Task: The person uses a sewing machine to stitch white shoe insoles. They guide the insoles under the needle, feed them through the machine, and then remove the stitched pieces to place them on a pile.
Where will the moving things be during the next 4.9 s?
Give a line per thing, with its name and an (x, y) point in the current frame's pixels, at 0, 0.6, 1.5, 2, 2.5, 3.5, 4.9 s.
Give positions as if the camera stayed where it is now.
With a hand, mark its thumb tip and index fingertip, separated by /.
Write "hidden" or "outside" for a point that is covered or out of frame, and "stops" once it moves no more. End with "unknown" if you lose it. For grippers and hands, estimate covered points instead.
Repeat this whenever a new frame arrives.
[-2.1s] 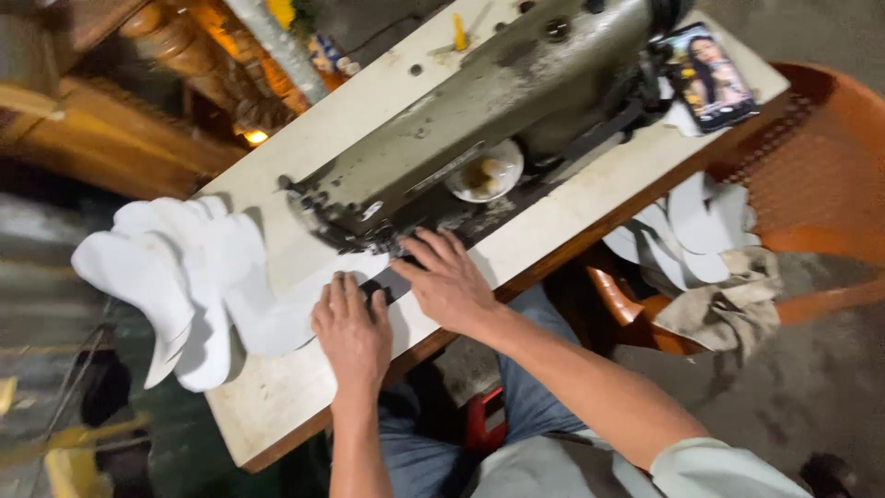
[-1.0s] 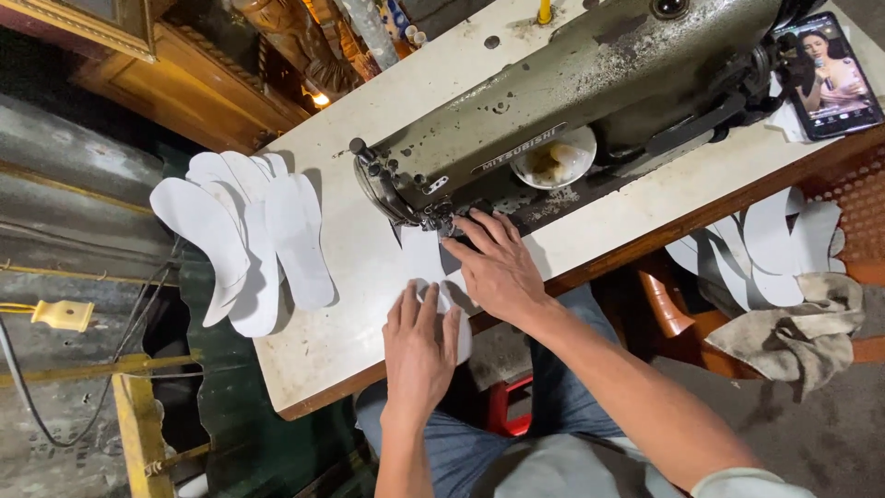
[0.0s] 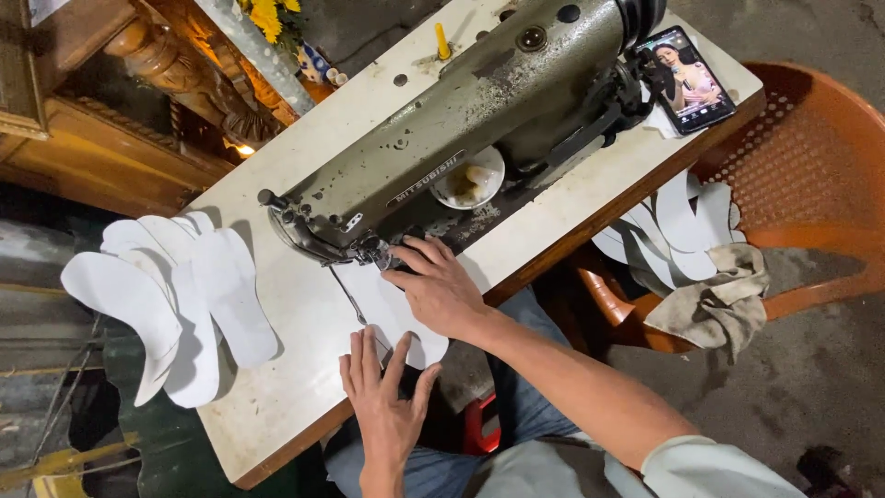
white shoe insole: (384, 302) (379, 294) (369, 293) (368, 286) (364, 280) (367, 280) (357, 275)
left hand: (435, 368)/(408, 336) (429, 361)/(403, 330) (418, 346)/(394, 318) (413, 341)/(386, 311) (404, 338)/(383, 305) (396, 329)/(369, 293) (386, 313)/(353, 280)

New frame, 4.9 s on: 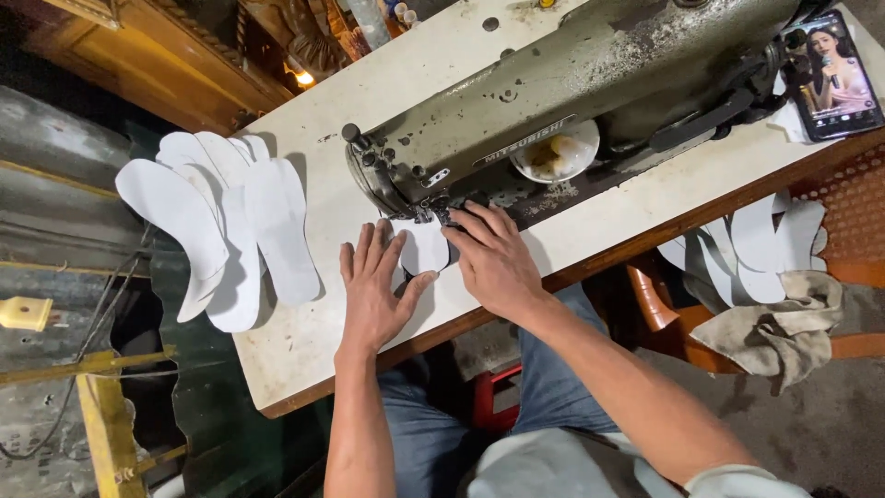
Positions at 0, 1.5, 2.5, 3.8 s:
white shoe insole: (413, 231) (386, 199) (386, 179) (378, 187)
white shoe insole: hidden hidden (756, 223) (830, 315)
left hand: (437, 276)/(406, 235) (420, 261)/(395, 226) (414, 257)/(386, 228) (411, 260)/(392, 226)
right hand: (465, 248)/(444, 233) (469, 303)/(458, 277) (736, 260)/(766, 239) (858, 331)/(861, 326)

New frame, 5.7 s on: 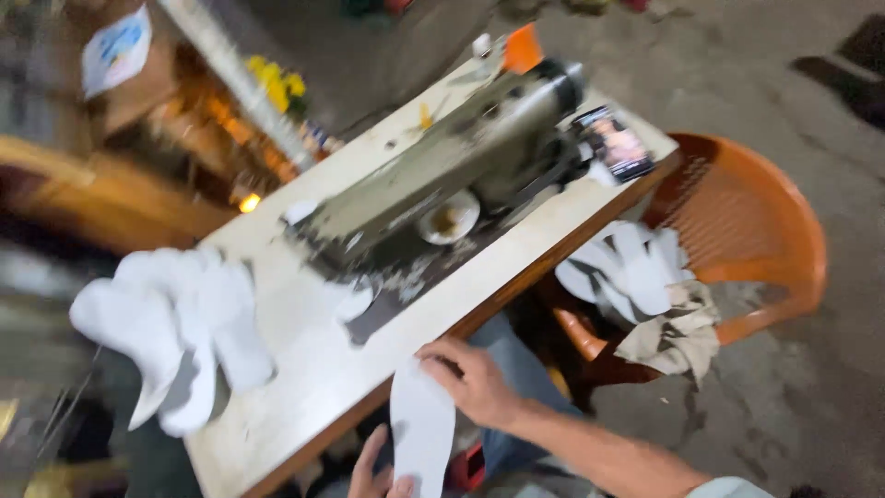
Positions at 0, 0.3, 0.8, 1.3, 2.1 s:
white shoe insole: (422, 426) (410, 458) (370, 373) (377, 380) (377, 363)
left hand: (408, 479)/(383, 432) (398, 487)/(406, 456) (351, 435)/(356, 389) (371, 382)/(366, 360) (357, 368)/(369, 338)
right hand: (424, 362)/(418, 360) (429, 406)/(402, 387) (397, 334)/(378, 323) (393, 332)/(379, 314) (393, 324)/(369, 319)

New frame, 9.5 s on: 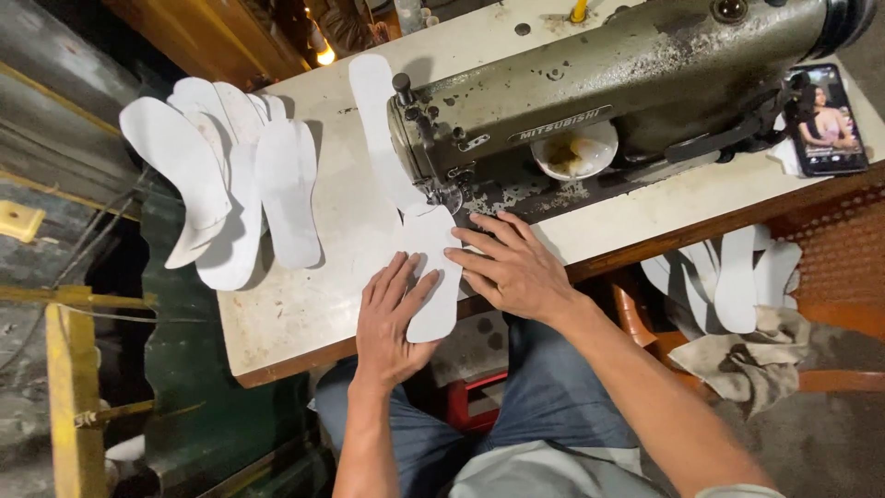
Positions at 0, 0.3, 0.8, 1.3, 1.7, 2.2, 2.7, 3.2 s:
white shoe insole: (434, 273) (434, 272) (428, 277) (430, 276) (428, 274) (426, 267) (426, 259) (430, 246)
left hand: (451, 330)/(440, 273) (464, 349)/(436, 274) (447, 343)/(436, 299) (449, 343)/(430, 300) (446, 339)/(428, 300) (443, 335)/(425, 300) (444, 330)/(419, 291) (393, 198)/(391, 167)
right hand: (462, 271)/(449, 257) (460, 277)/(447, 255) (461, 280)/(452, 250) (462, 280)/(454, 239) (462, 281)/(454, 237) (459, 260)/(453, 234) (458, 257)/(451, 226) (444, 260)/(453, 220)

